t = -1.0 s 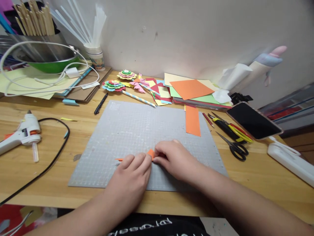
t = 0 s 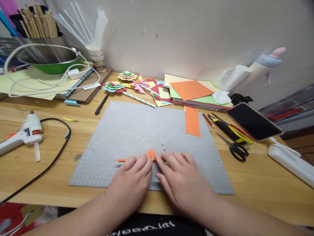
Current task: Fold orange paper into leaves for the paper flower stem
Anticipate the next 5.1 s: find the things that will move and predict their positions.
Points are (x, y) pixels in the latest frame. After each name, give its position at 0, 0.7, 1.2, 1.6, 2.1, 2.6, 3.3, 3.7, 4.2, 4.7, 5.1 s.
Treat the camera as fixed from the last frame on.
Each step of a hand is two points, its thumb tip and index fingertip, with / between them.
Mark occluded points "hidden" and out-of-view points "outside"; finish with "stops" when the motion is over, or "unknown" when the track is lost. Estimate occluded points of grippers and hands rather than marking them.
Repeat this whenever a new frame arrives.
pleated orange paper: (152, 157) (150, 157) (155, 143) (153, 148) (152, 154) (150, 157) (149, 158) (149, 158) (149, 155) (151, 157) (151, 157)
left hand: (146, 172)/(150, 165) (130, 164)/(134, 158) (150, 150)/(148, 152) (161, 155)/(163, 151) (148, 157)/(149, 154) (149, 162)/(147, 166) (144, 161)/(144, 165) (140, 161)/(143, 165) (149, 159)/(145, 164) (146, 159)/(144, 163) (147, 157)/(144, 163)
right hand: (160, 172)/(156, 158) (156, 170)/(153, 162) (173, 156)/(168, 159) (161, 160)/(158, 154) (160, 159)/(157, 158) (155, 161)/(154, 165) (155, 161)/(154, 165) (155, 160)/(154, 164) (151, 158)/(153, 162) (155, 159)/(161, 162) (155, 159)/(159, 161)

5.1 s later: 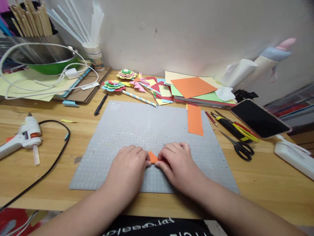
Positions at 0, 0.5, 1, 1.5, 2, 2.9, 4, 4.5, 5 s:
pleated orange paper: (153, 159) (150, 159) (150, 159) (150, 158) (152, 156) (152, 158) (149, 158) (157, 144) (154, 144)
left hand: (148, 158)/(146, 165) (143, 163)/(139, 166) (144, 160)/(139, 162) (143, 159)/(140, 161) (144, 174)/(150, 165) (143, 172)/(148, 166) (139, 162)/(141, 158) (149, 150)/(152, 152) (166, 153)/(164, 152)
right hand: (157, 161)/(161, 163) (157, 160)/(162, 162) (159, 159)/(162, 163) (157, 158)/(160, 158) (157, 157)/(159, 159) (175, 159)/(172, 144) (159, 183)/(146, 162) (183, 155)/(178, 150) (160, 163)/(159, 150)

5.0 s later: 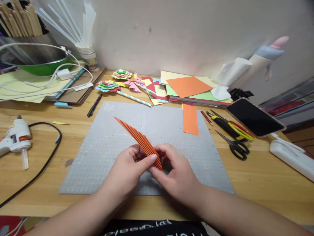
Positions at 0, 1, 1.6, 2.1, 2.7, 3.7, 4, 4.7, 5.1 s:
pleated orange paper: (147, 146) (146, 151) (145, 158) stops
left hand: (158, 155)/(157, 153) (149, 169)/(148, 170) (142, 163)/(140, 164) (143, 163)/(142, 164) (143, 163)/(140, 164) (144, 163)/(143, 167) (144, 162)/(142, 167) (143, 160)/(139, 164) (144, 159)/(139, 162)
right hand: (153, 166)/(152, 152) (156, 160)/(151, 152) (152, 164)/(150, 163) (153, 161)/(150, 162) (153, 161)/(150, 162) (153, 163)/(153, 167) (151, 162)/(152, 167) (151, 161)/(156, 164) (149, 159)/(156, 160)

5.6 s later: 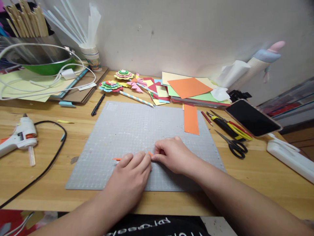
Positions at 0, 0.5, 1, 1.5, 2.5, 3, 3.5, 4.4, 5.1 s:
pleated orange paper: (150, 155) (152, 157) (153, 158) (147, 157) (150, 156) (151, 143) (145, 144) (149, 153) (149, 155)
left hand: (146, 169)/(149, 165) (145, 170)/(149, 166) (145, 169)/(150, 164) (139, 166)/(145, 163) (146, 160)/(145, 163) (151, 147)/(150, 149) (157, 150)/(156, 146) (145, 158)/(144, 158) (146, 160)/(145, 163)
right hand: (152, 156)/(159, 157) (163, 168)/(157, 156) (176, 161)/(167, 148) (162, 175)/(149, 153) (161, 179)/(146, 160) (167, 149)/(167, 144) (156, 154)/(151, 145) (155, 158)/(154, 156) (154, 160)/(152, 162)

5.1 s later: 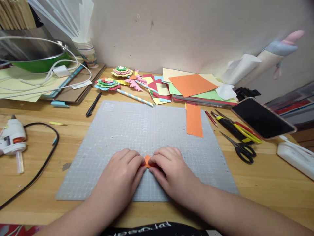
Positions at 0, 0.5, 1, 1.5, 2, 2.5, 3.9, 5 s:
left hand: (144, 167)/(143, 170) (146, 166)/(144, 170) (142, 164)/(145, 168) (146, 169)/(142, 176) (146, 169)/(142, 173) (145, 166)/(141, 170) (142, 161)/(141, 167) (124, 175)/(138, 163)
right hand: (153, 167)/(151, 169) (152, 163)/(151, 167) (152, 164)/(154, 167) (151, 167)/(154, 171) (152, 168)/(154, 171) (152, 168)/(156, 171) (148, 180)/(145, 176) (149, 180)/(147, 176)

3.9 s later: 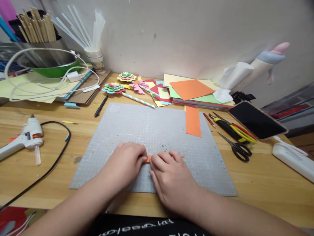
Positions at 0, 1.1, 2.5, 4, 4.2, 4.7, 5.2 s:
pleated orange paper: (149, 159) (148, 159) (153, 141) (150, 159) (150, 161) (150, 158) (150, 161)
left hand: (145, 155)/(144, 161) (130, 166)/(141, 156) (152, 149)/(146, 151) (148, 163)/(147, 163) (149, 165)/(148, 165) (149, 161)/(147, 165) (145, 161)/(146, 167)
right hand: (151, 172)/(148, 169) (151, 171)/(150, 169) (169, 151)/(166, 156) (155, 163)/(154, 161) (156, 164)/(155, 164) (155, 160)/(156, 162) (156, 161)/(156, 165)

